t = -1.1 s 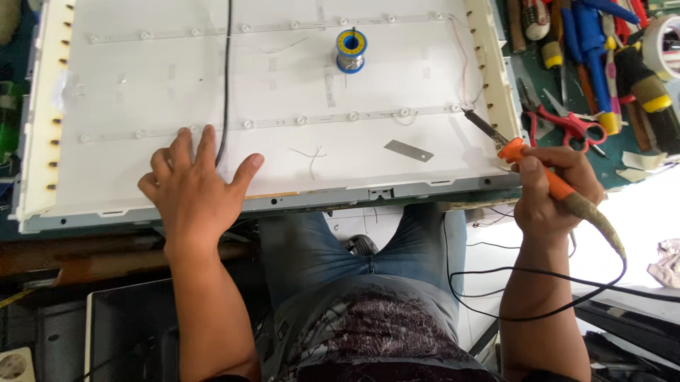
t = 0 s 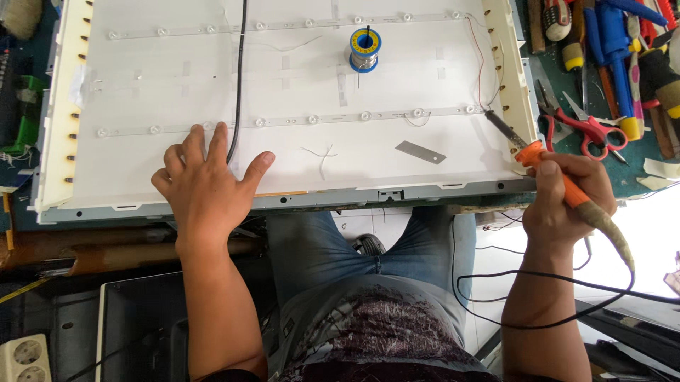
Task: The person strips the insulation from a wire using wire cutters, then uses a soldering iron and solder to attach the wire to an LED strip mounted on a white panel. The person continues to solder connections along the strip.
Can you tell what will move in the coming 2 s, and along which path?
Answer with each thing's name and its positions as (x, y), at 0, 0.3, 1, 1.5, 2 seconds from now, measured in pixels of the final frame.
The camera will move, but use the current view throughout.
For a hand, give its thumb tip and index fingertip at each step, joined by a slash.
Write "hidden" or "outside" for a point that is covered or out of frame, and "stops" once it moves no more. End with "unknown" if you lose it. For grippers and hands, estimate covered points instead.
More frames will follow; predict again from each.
orange-handled soldering iron: (551, 172) (554, 172) (441, 162) (383, 159) (341, 160)
right hand: (554, 164)/(548, 162) (558, 166)/(554, 163) (432, 152)/(433, 152) (372, 150)/(370, 149) (326, 152)/(326, 144)

